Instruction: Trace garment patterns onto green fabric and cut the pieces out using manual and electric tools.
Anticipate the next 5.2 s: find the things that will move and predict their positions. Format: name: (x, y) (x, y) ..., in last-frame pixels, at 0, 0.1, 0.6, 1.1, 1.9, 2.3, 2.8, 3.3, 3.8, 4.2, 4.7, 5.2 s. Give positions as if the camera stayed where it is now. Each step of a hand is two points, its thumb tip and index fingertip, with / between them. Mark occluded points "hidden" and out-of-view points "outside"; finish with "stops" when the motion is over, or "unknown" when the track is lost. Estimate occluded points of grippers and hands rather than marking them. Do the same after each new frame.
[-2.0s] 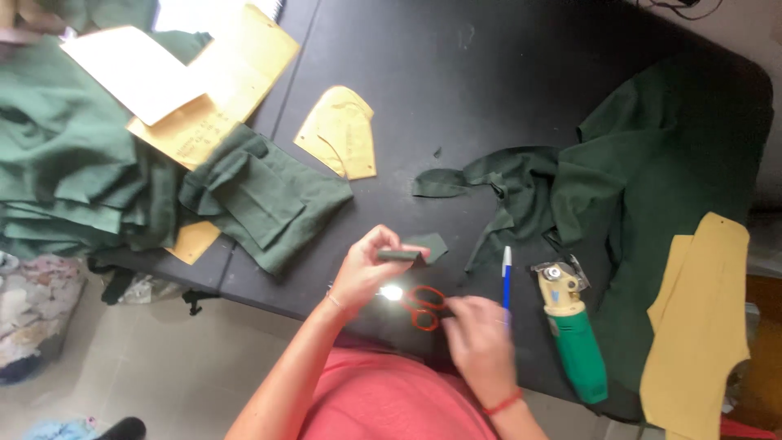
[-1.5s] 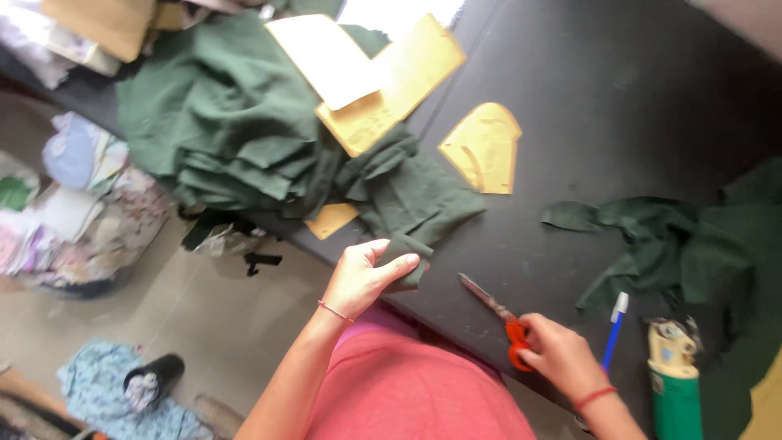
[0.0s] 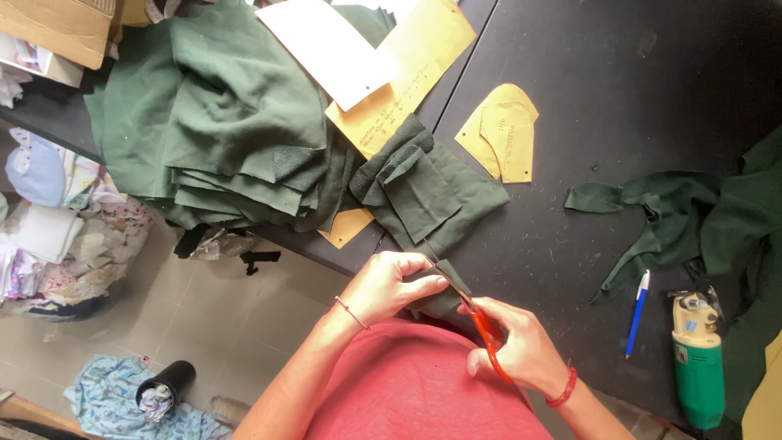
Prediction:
orange-handled scissors: (477, 314) (480, 318) (503, 324) (507, 319) (520, 323) (521, 323) (525, 324) (525, 323) (519, 311) (518, 320) (515, 305) (512, 313)
small green fabric piece: (440, 291) (443, 293) (468, 296) (477, 297) (464, 296) (467, 294) (476, 282) (481, 278) (476, 274) stops
left hand: (445, 281)/(444, 288) (451, 283)/(450, 290) (475, 284)/(474, 278) (494, 287)/(486, 275) (470, 298)/(489, 238) (474, 299)/(491, 238) (478, 289)/(488, 227) (484, 294)/(495, 230) (483, 297)/(494, 235) stops
right hand: (459, 364)/(461, 313) (460, 370)/(469, 325) (482, 373)/(491, 342) (480, 363)/(488, 326) (512, 386)/(519, 318) (510, 380)/(527, 326) (510, 379)/(529, 320) (507, 373)/(529, 324) (500, 373)/(510, 296) (503, 366)/(511, 310) (492, 360)/(508, 299) (494, 362)/(506, 308)

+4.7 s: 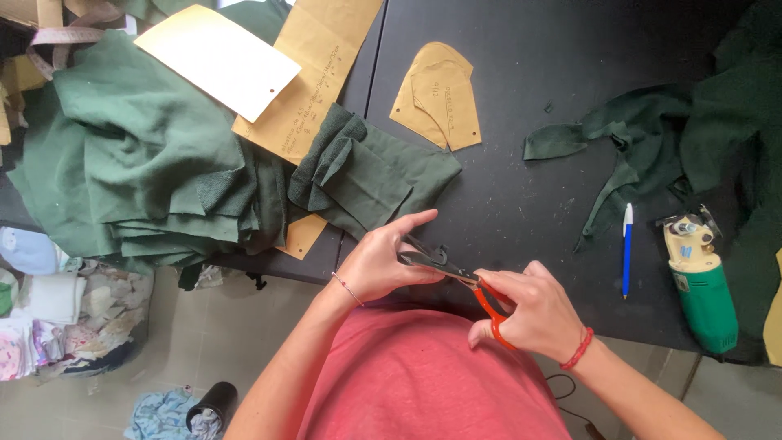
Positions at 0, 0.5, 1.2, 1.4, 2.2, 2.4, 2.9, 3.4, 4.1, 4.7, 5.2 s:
orange-handled scissors: (477, 284) (480, 291) (481, 294) (486, 296) (534, 281) (510, 270) (474, 253) (471, 238) stops
large green fabric sheet: (721, 134) (721, 134) (721, 134) (721, 134) (721, 134) (721, 134) (721, 134) outside outside outside outside
left hand: (440, 282)/(438, 213) (441, 287)/(437, 219) (442, 285)/(438, 219) (445, 289)/(444, 225) (422, 295)/(422, 296) (252, 315)/(253, 311) (499, 201)/(509, 196) (644, 131)/(641, 74) (558, 17)/(589, 19) (593, 105)/(576, 103) (648, 117)/(600, 101)
right hand: (461, 347)/(472, 277) (468, 345)/(475, 285) (466, 345)/(495, 310) (469, 337)/(486, 302) (539, 315)/(537, 292) (522, 303)/(515, 280) (475, 272)/(482, 256) (716, 266)/(724, 260) (770, 75)/outside outside outside

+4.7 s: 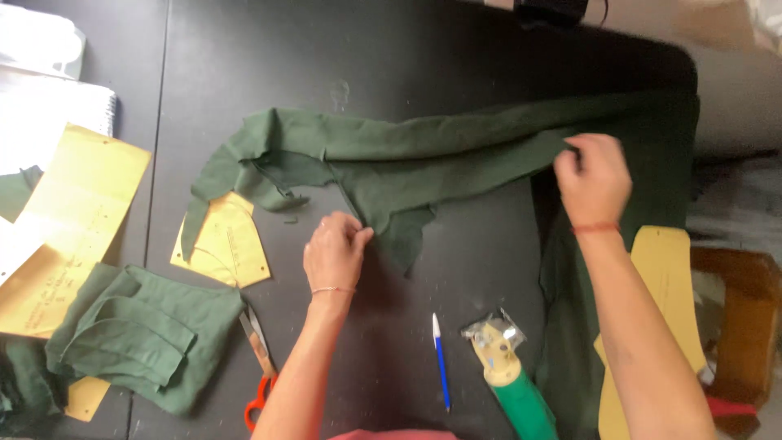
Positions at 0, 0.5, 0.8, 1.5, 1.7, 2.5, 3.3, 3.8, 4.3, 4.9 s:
blue pen with white cap: (441, 362) (441, 362) (441, 362) (441, 362) (441, 362) (441, 362) (441, 362) (441, 362) (426, 362) (396, 251)
large green fabric sheet: (519, 147) (531, 167) (538, 170) (528, 199) (526, 200) (498, 197) (491, 169) (482, 181) stops
short rectangular paper pattern: (15, 251) (15, 251) (15, 251) (15, 251) (15, 251) (15, 251) (15, 251) (15, 251) (15, 251) (355, 266)
left hand: (371, 233)/(353, 232) (398, 254)/(368, 233) (422, 207)/(413, 206) (341, 285)/(344, 281) (311, 198)/(337, 159) (253, 193)/(247, 196) (281, 138)/(297, 136) (435, 240)/(421, 193) (121, 263)/(133, 249) (288, 236)/(289, 214)
right hand: (571, 152)/(568, 144) (624, 197)/(618, 181) (617, 199)/(628, 186) (600, 258)/(583, 242) (572, 226)/(553, 219) (540, 135)/(539, 130) (521, 130)/(528, 105) (450, 239)/(450, 211) (418, 374)/(438, 389) (351, 284)/(369, 229)

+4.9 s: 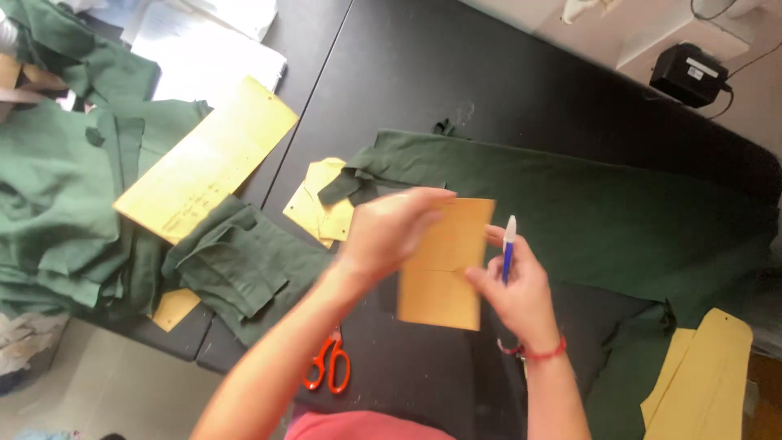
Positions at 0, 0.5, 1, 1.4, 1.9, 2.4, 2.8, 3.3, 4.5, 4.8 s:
blue pen with white cap: (507, 254) (533, 196) (519, 250) (491, 295) (522, 191) stops
short rectangular paper pattern: (445, 263) (494, 205) (492, 281) (461, 318) (486, 195) (483, 193) stops
long rectangular paper pattern: (208, 160) (208, 160) (225, 150) (384, 136) (343, 161) (328, 154) stops
thin green fabric scrap strip: (445, 127) (439, 127) (380, 116) (380, 116) (380, 116) (411, 128) (333, 76) (322, 85) stops
left hand: (437, 213)/(446, 195) (435, 98)/(430, 95) (249, 184)/(188, 132) (369, 181)/(358, 172) (338, 194)/(320, 148) (412, 126)/(402, 109) (319, 54)/(317, 47) (496, 226)/(520, 202) (453, 248)/(448, 233) (450, 242)/(446, 234)
right hand: (462, 272)/(487, 230) (511, 195)/(525, 187) (502, 262)/(505, 258) (476, 304)/(482, 299) (510, 196)/(520, 184) (508, 195)/(514, 185) (510, 194)/(515, 185) (502, 194)/(513, 184) stops

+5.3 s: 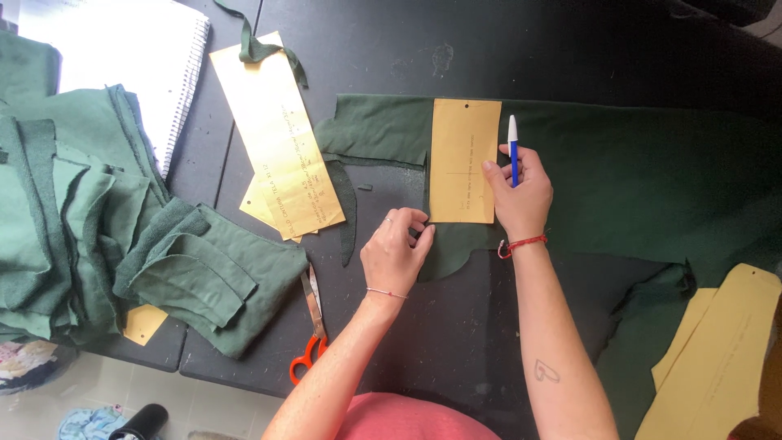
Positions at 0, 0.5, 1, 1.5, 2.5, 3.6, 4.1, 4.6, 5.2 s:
blue pen with white cap: (513, 154) (513, 155) (515, 154) (512, 154) (474, 282) (470, 266) (572, 289) (607, 210) (591, 222)
short rectangular paper pattern: (464, 160) (465, 161) (466, 162) (464, 161) (450, 202) (436, 244) (432, 309) (432, 309) (439, 310)
paper pattern with rounded corner: (143, 324) (143, 324) (143, 324) (143, 324) (143, 324) (131, 430) (525, 212) (523, 186) (514, 188)
left hand: (430, 230)/(423, 223) (431, 230)/(423, 225) (430, 229)/(424, 223) (426, 234)/(421, 224) (192, 373)/(135, 363) (251, 433)/(239, 429) (469, 254)/(457, 251) (469, 171)/(463, 141) (436, 278)/(420, 254)
right hand: (490, 162)/(503, 151) (489, 163)/(502, 152) (491, 163)/(504, 151) (489, 164)/(502, 150) (460, 286)/(466, 271) (455, 285)/(467, 281) (585, 264)/(565, 257) (570, 210)/(599, 202) (561, 218)/(589, 215)

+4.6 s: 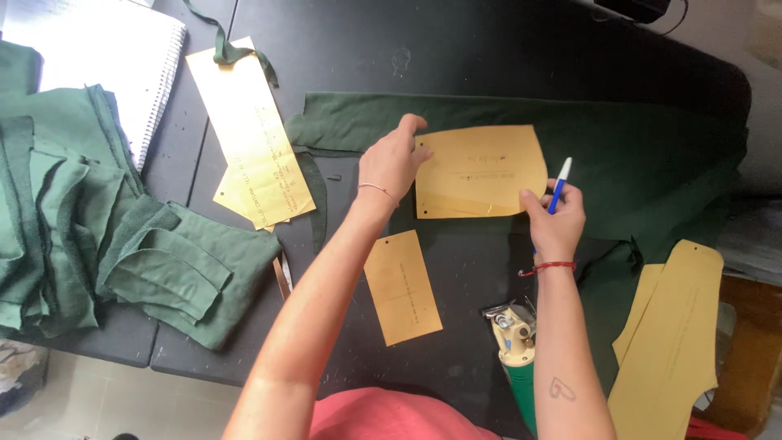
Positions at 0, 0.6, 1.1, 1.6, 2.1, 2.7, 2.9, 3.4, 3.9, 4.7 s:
blue pen with white cap: (557, 191) (544, 202) (543, 200) (530, 203) (524, 203) (485, 246) (472, 262) (527, 228) (532, 197) (427, 322)
short rectangular paper pattern: (403, 288) (409, 291) (412, 297) (411, 299) (412, 298) (420, 294) (419, 287) (348, 295) (337, 300) (340, 276)
paper pattern with rounded corner: (480, 171) (474, 175) (473, 174) (462, 183) (462, 179) (466, 181) (466, 181) (466, 181) (456, 181) (367, 351)
left hand: (428, 156)/(421, 129) (404, 260)/(388, 236) (385, 263)/(379, 259) (382, 263)/(380, 260) (380, 261)/(378, 258) (379, 252)/(381, 247) (379, 243)/(383, 230) (320, 262)/(327, 245) (369, 252)/(371, 237) (305, 250)/(297, 253)
right hand: (525, 192)/(550, 184) (517, 200)/(542, 197) (517, 199)/(539, 194) (508, 203)/(535, 192) (505, 203)/(525, 194) (452, 253)/(459, 240) (443, 278)/(449, 265) (502, 234)/(508, 224) (505, 205)/(516, 201) (426, 342)/(433, 335)

